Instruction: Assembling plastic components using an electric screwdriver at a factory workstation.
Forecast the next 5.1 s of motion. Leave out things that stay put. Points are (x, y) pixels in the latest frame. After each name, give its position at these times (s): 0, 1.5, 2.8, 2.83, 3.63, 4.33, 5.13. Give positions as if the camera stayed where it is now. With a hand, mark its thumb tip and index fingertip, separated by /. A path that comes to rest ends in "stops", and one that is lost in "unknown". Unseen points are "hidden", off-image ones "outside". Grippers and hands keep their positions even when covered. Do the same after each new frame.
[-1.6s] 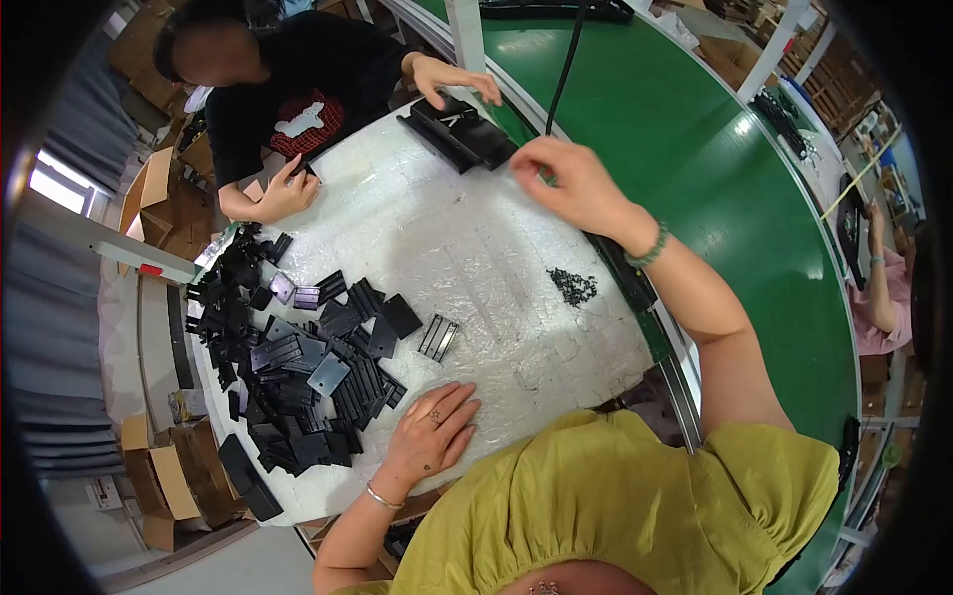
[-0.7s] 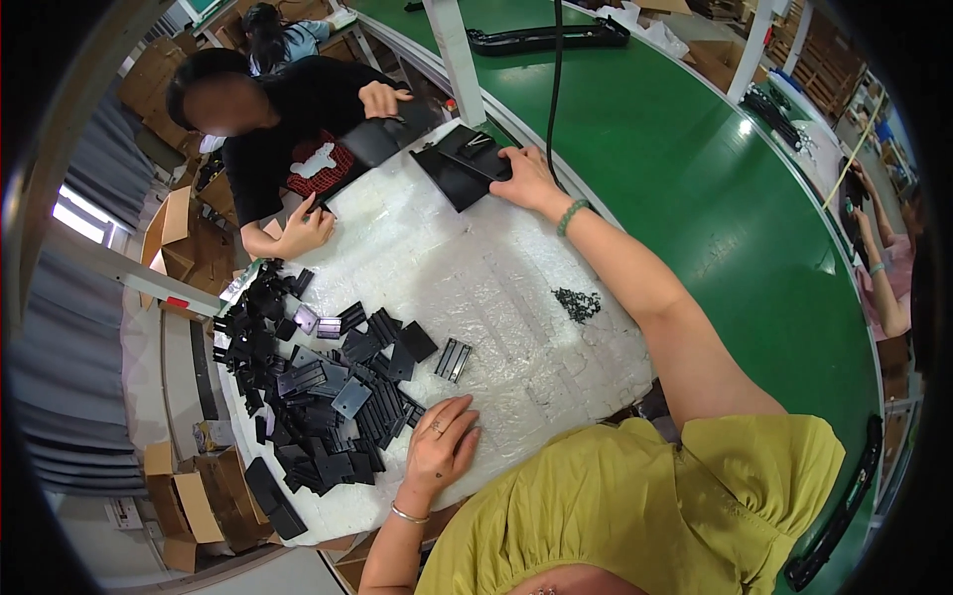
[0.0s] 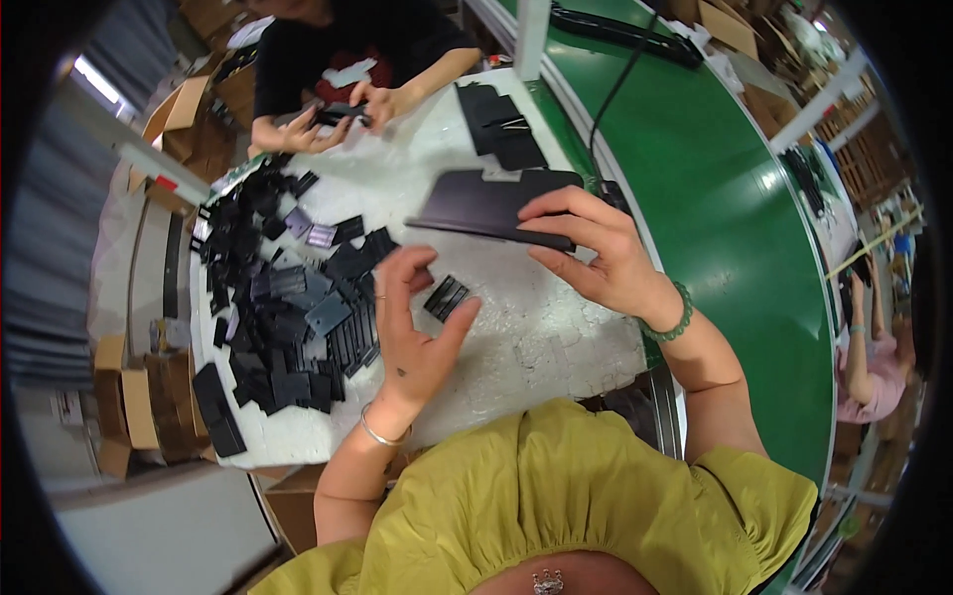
long black plastic panel: (491, 205) (280, 391) (296, 316) (295, 313) (323, 325) (342, 315) (361, 298)
black pronged slider piece: hidden hidden (330, 299) (328, 296) (372, 294) (395, 290) (400, 282)
left hand: (470, 301)/(432, 252) (300, 400)/(313, 360) (327, 307)/(309, 277) (330, 304)/(310, 275) (353, 315)/(347, 310) (370, 303)/(374, 284) (390, 314)/(378, 304)
right hand: (541, 246)/(533, 228) (278, 230)/(282, 221) (369, 293)/(366, 228) (368, 299)/(367, 237) (396, 303)/(387, 257) (408, 308)/(400, 259) (416, 298)/(409, 244)

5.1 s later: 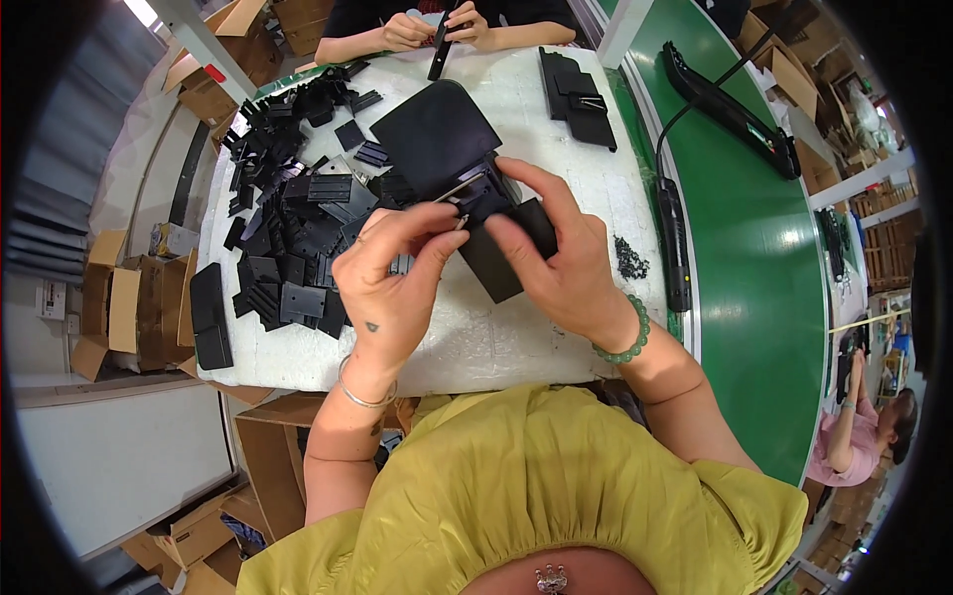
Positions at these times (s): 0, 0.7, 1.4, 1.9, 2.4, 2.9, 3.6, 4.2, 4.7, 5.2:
long black plastic panel: (468, 190) (476, 198) (483, 198) (512, 311) (526, 324) (533, 331) stops
small ribbed black cover plate: (493, 243) (493, 243) (493, 243) (493, 243) (493, 243) (494, 239) (510, 312) hidden hidden (529, 322)
black electric screwdriver: (675, 247) (675, 247) (675, 247) (675, 247) (672, 247) (776, 252) (758, 250) (775, 305) (777, 315) (756, 294)
left hand: (455, 234)/(450, 218) (462, 241)/(488, 216) (472, 244)/(500, 219) (492, 348)/(529, 267) (521, 368)/(530, 289) (494, 252)/(494, 218) (492, 305)/(496, 280) (601, 288)/(610, 266) (628, 270)/(626, 256) (633, 261)/(640, 237)
right hand: (496, 221)/(507, 164) (494, 252)/(508, 176) (506, 250)/(514, 180) (578, 269)/(565, 228) (664, 236)/(677, 224) (769, 240)/(781, 201) (752, 222)/(763, 204) (794, 314)/(824, 260) (794, 339)/(840, 281) (791, 336)/(823, 288)

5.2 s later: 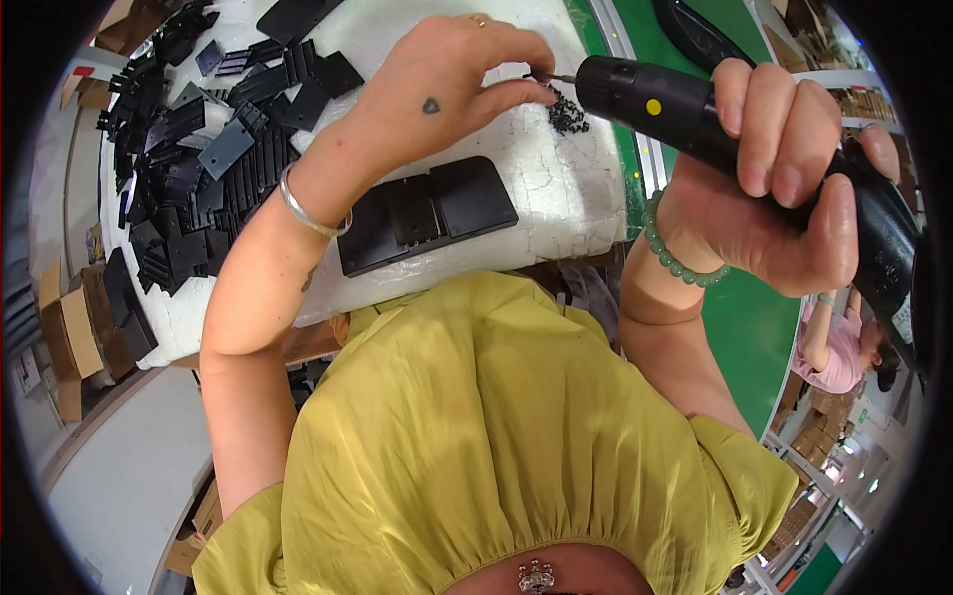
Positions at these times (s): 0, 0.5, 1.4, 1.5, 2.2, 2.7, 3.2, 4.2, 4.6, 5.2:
long black plastic panel: (426, 213) (426, 213) (426, 213) (426, 213) (429, 209) (428, 213) (432, 217) (469, 206) (435, 227) (423, 201)
small ribbed black cover plate: (412, 210) (412, 210) hidden hidden (415, 196) (422, 208) (421, 214) (429, 221) (432, 223) (417, 205)
black electric screwdriver: (759, 149) (757, 151) (757, 253) (752, 220) (753, 199) (734, 179) (722, 184) (710, 258) (694, 220) (698, 225)
left hand: (554, 104)/(559, 69) (511, 100)/(525, 81) (495, 139)/(513, 117) (492, 151)/(506, 89) (397, 214)/(414, 161) (411, 193)/(405, 195) (409, 212)/(403, 170) (462, 201)/(469, 171) (431, 219)/(381, 184) (417, 244)/(391, 173)
right hand: (832, 227)/(888, 162) (822, 225)/(880, 140) (826, 373)/(893, 323) (828, 343)/(903, 281) (826, 300)/(886, 221) (816, 264)/(857, 192) (800, 261)/(844, 156) (709, 391)/(835, 258) (702, 317)/(805, 177) (698, 321)/(804, 182)

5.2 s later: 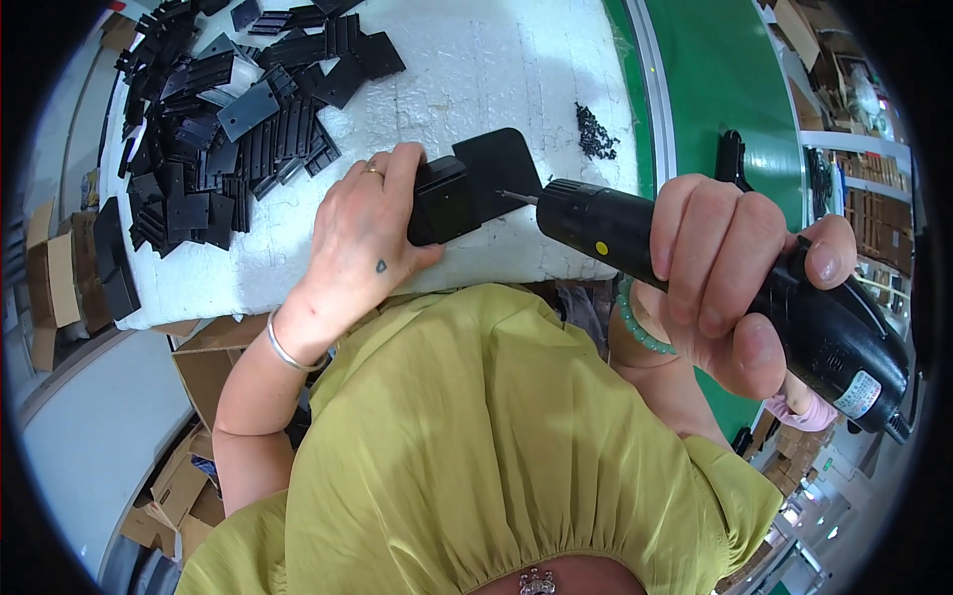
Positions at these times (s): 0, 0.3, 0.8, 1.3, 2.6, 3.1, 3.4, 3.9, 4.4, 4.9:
black electric screwdriver: (730, 271) (733, 268) (662, 230) (607, 206) (704, 175) (730, 226) (738, 273) (695, 308) (608, 285) (542, 286)
left hand: (432, 240)/(420, 164) (457, 199)/(428, 125) (444, 190)/(435, 144) (454, 203)/(449, 158) (431, 213)/(434, 157) (508, 203)/(521, 161) (538, 217)/(540, 191) (500, 241)/(509, 195) (460, 188)/(428, 136) (467, 194)/(432, 160)
right hand: (734, 359)/(841, 262) (716, 329)/(823, 233) (624, 275)/(720, 155) (564, 238)/(637, 110) (697, 151)/(734, 94) (744, 226)/(780, 166) (786, 354)/(840, 275) (686, 384)/(775, 328) (568, 317)/(628, 244) (472, 320)/(534, 268)

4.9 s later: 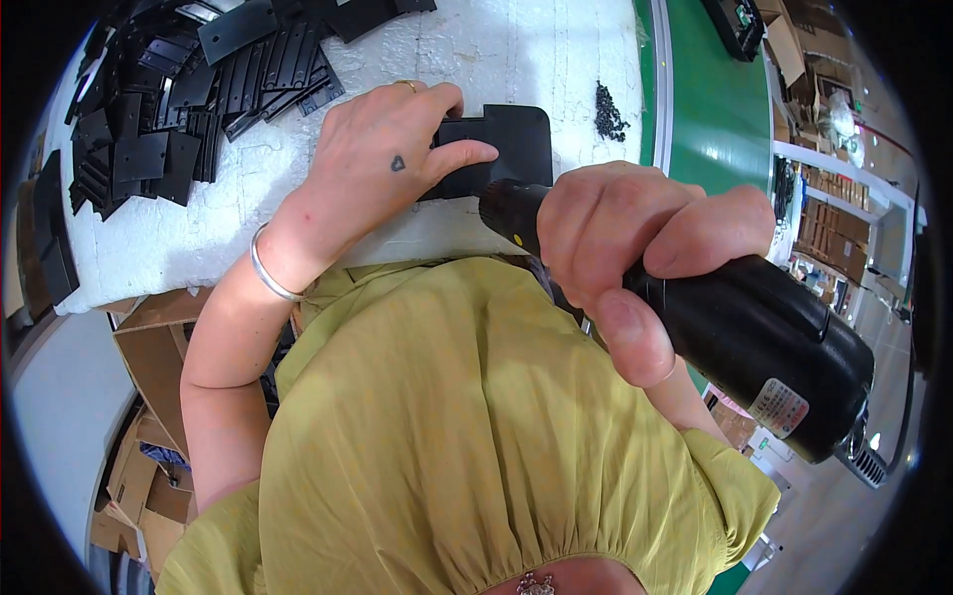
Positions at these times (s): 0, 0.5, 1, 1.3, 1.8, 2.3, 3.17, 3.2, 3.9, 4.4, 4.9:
long black plastic panel: (463, 155) (460, 145) (616, 91) (582, 180) (27, 247) (142, 402) hidden hidden hidden hidden hidden
small ribbed black cover plate: (465, 159) (460, 150) (593, 99) (212, 117) (27, 255) hidden hidden hidden hidden hidden hidden
black electric screwdriver: (692, 283) (690, 271) (722, 153) (728, 196) (625, 118) (673, 95) (780, 207) (780, 204) (776, 139) (815, 209) (809, 243)
black plastic panel with cover plate: (54, 229) (54, 229) (54, 229) (54, 229) (54, 229) (126, 407) hidden hidden hidden hidden hidden
long black plastic panel: hidden hidden outside outside outside outside outside outside (505, 164) stops
left hand: (485, 154)/(447, 112) (483, 141)/(452, 95) (600, 130)/(558, 41) (352, 148)/(420, 117) (36, 287)/(41, 273) (118, 432)/(114, 414) outside outside (519, 123)/(543, 59) (616, 102)/(627, 84) (577, 108)/(585, 103)
right hand: (596, 309)/(682, 263) (619, 284)/(696, 224) (595, 166)/(647, 70) (619, 240)/(633, 98) (594, 99)/(580, 24) (628, 84)/(615, 30) (777, 186)/(790, 153) (778, 180)/(790, 151) (768, 107)/(781, 89) (827, 213)/(848, 170) (806, 268)/(844, 231)

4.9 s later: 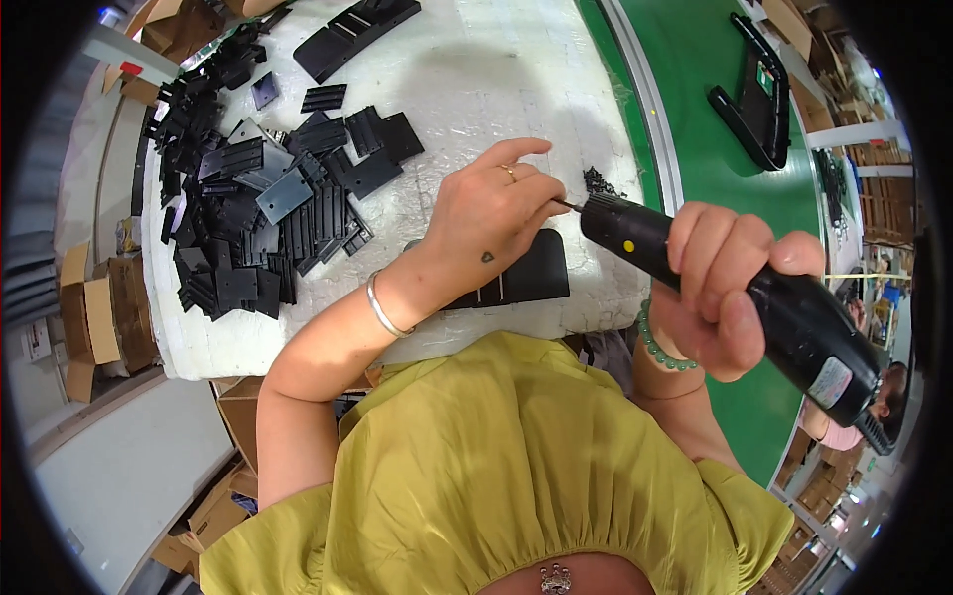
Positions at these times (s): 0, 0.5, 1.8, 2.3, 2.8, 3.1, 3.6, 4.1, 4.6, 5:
black electric screwdriver: (737, 290) (713, 295) (712, 263) (705, 265) (644, 324) (604, 310) (556, 291) (566, 295) (632, 153) (673, 209)
small ribbed black cover plate: hidden hidden (478, 243) (488, 275) (486, 276) (488, 279) stops
left hand: (549, 208)/(551, 202) (504, 210)/(561, 168) (463, 237)/(469, 208) (479, 271)/(485, 240) (492, 275)/(477, 236) (495, 278)/(487, 244) (498, 274)/(490, 241) (499, 271)/(492, 243) (492, 274)/(472, 234) (515, 213)/(510, 189)
right hand: (733, 320)/(792, 253) (674, 307)/(747, 216) (743, 271)/(780, 188) (743, 275)/(772, 200) (641, 346)/(676, 239) (562, 335)/(586, 237) (514, 302)/(522, 221) (490, 290)/(525, 229) (582, 141)/(588, 95) (662, 196)/(685, 118)

